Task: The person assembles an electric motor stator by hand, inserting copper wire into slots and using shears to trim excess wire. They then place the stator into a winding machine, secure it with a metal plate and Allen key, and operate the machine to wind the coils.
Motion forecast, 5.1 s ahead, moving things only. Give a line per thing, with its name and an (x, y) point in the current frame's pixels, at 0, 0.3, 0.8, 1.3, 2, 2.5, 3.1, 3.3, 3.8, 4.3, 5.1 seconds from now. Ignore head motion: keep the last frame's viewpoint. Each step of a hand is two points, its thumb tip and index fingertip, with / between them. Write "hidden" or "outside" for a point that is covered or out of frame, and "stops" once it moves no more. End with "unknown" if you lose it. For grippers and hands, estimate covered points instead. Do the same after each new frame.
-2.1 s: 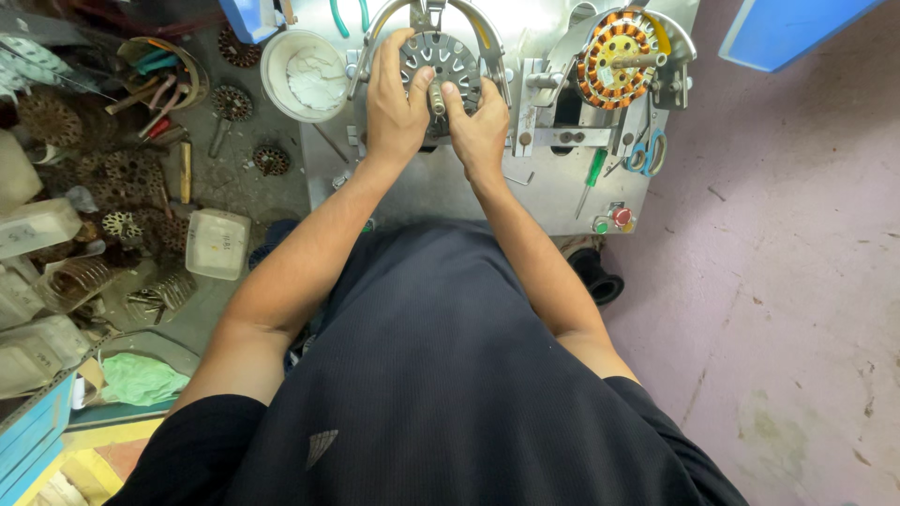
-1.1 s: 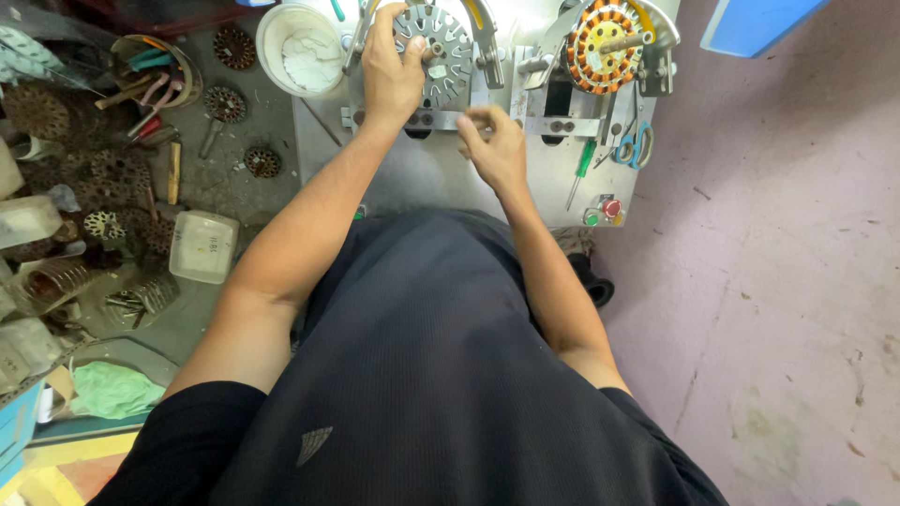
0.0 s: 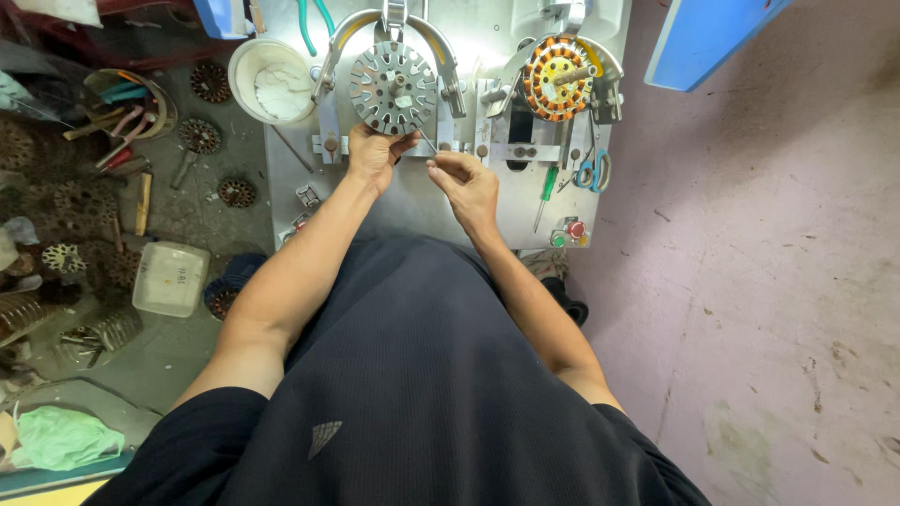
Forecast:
silver Allen key: (427, 143) (428, 138) (428, 125) (432, 130) (422, 144) (420, 143) (421, 140) (421, 140) (442, 193) (450, 193) (463, 191)
left hand: (405, 122)/(404, 113) (406, 119)/(402, 108) (402, 120)/(397, 107) (404, 120)/(397, 108) (397, 114)/(399, 110) (393, 115)/(401, 106) (394, 113)/(399, 113) (395, 112)/(401, 110) (413, 130)/(336, 73) stops
right hand: (433, 168)/(437, 154) (428, 163)/(431, 151) (449, 137)/(439, 131) (455, 129)/(452, 145) (432, 145)/(423, 158) (428, 143)/(426, 152) (424, 137)/(423, 149) (421, 142)/(428, 145) (458, 205)/(471, 203) (390, 122)/(412, 99) (384, 112)/(402, 86)

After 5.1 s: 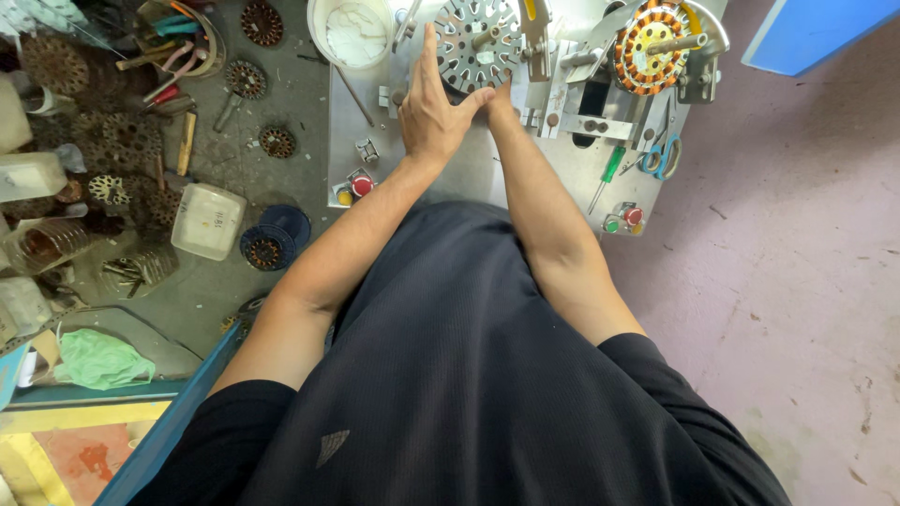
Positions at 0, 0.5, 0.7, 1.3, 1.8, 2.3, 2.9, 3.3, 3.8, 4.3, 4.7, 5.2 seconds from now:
bare steel stator core with shaft: (475, 42) (476, 37) (484, 21) stops
left hand: (495, 93)/(424, 23) (493, 89)/(418, 15) (434, 134)/(406, 105) (387, 195)/(372, 168) (383, 183)/(371, 173) (384, 184)/(366, 173) (391, 185)/(373, 178) (395, 185)/(369, 178) (406, 187)/(380, 175) (407, 186)/(378, 179) unknown
right hand: (453, 72)/(477, 44) (469, 119)/(487, 82) (493, 161)/(500, 131) (572, 185)/(583, 170) (602, 176)/(623, 158) (634, 194)/(650, 187) (626, 67)/(728, 61) (628, 57)/(729, 54) (629, 53)/(718, 60) (626, 53)/(708, 61) stops

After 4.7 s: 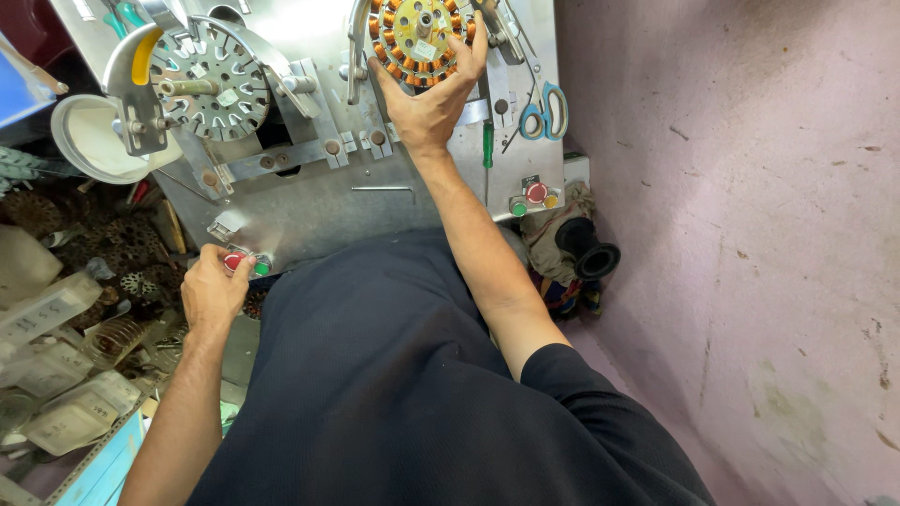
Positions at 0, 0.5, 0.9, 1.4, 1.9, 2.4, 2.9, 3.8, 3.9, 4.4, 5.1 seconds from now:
right hand: (372, 62)/(450, 40) (374, 61)/(450, 40) (371, 67)/(444, 47) (368, 71)/(444, 46) (370, 69)/(442, 43) (373, 80)/(435, 55) (370, 78)/(441, 50) (372, 78)/(444, 48) (374, 78)/(440, 50) stops

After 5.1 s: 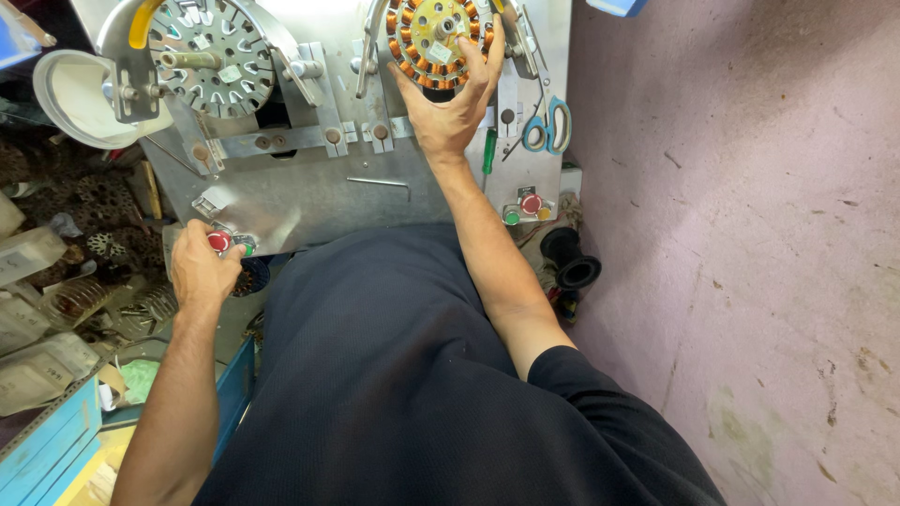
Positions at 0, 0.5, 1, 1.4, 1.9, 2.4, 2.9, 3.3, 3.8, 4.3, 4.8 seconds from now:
copper-wound stator with shaft: (440, 35) (442, 34) (440, 33) (442, 27) (437, 30) (428, 26) (431, 29) (441, 3) (451, 3) stops
left hand: (243, 248)/(211, 236) (243, 248)/(211, 236) (243, 247)/(211, 235) (245, 248)/(213, 230) (241, 251)/(208, 236) (224, 241)/(192, 227) (321, 194)/(326, 214) (319, 186)/(325, 207) (323, 189)/(332, 212) stops
right hand: (393, 68)/(461, 46) (394, 67)/(462, 47) (394, 63)/(463, 40) (394, 66)/(467, 41) (391, 65)/(477, 40) (384, 62)/(479, 37) (392, 65)/(464, 45) (396, 50)/(467, 29) (405, 48)/(479, 26) stops

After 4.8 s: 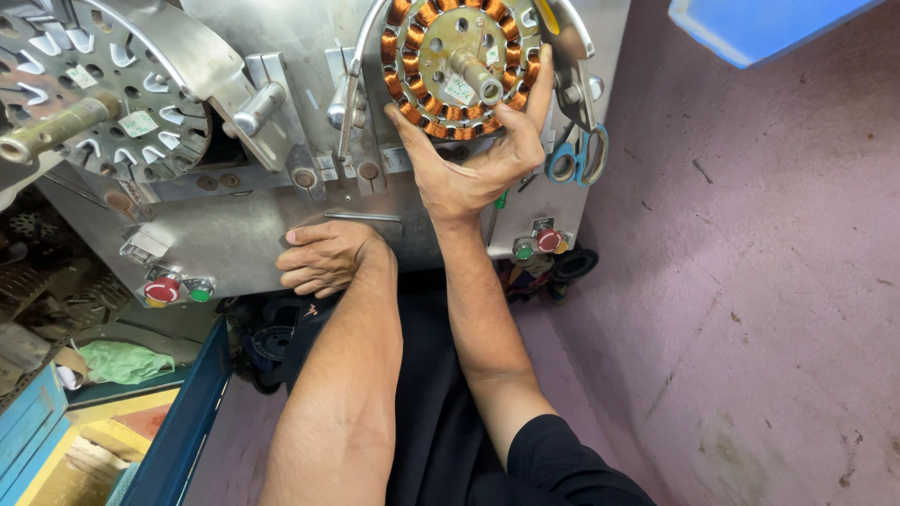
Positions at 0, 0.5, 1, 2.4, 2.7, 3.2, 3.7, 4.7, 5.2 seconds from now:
copper-wound stator with shaft: (461, 56) (457, 60) (459, 60) (468, 59) (466, 63) (468, 83) (469, 94) (468, 101) (464, 103)

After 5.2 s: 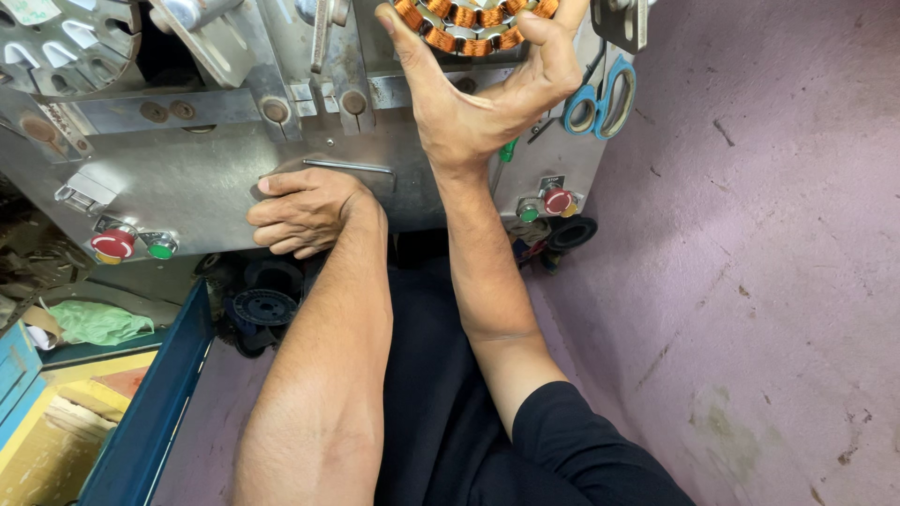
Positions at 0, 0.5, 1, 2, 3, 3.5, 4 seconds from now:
right hand: (389, 19)/(526, 27) (393, 21)/(536, 28) (386, 41)/(538, 41) (387, 91)/(549, 72) (392, 28)/(540, 31) (388, 32)/(520, 24) (387, 16)/(530, 20)

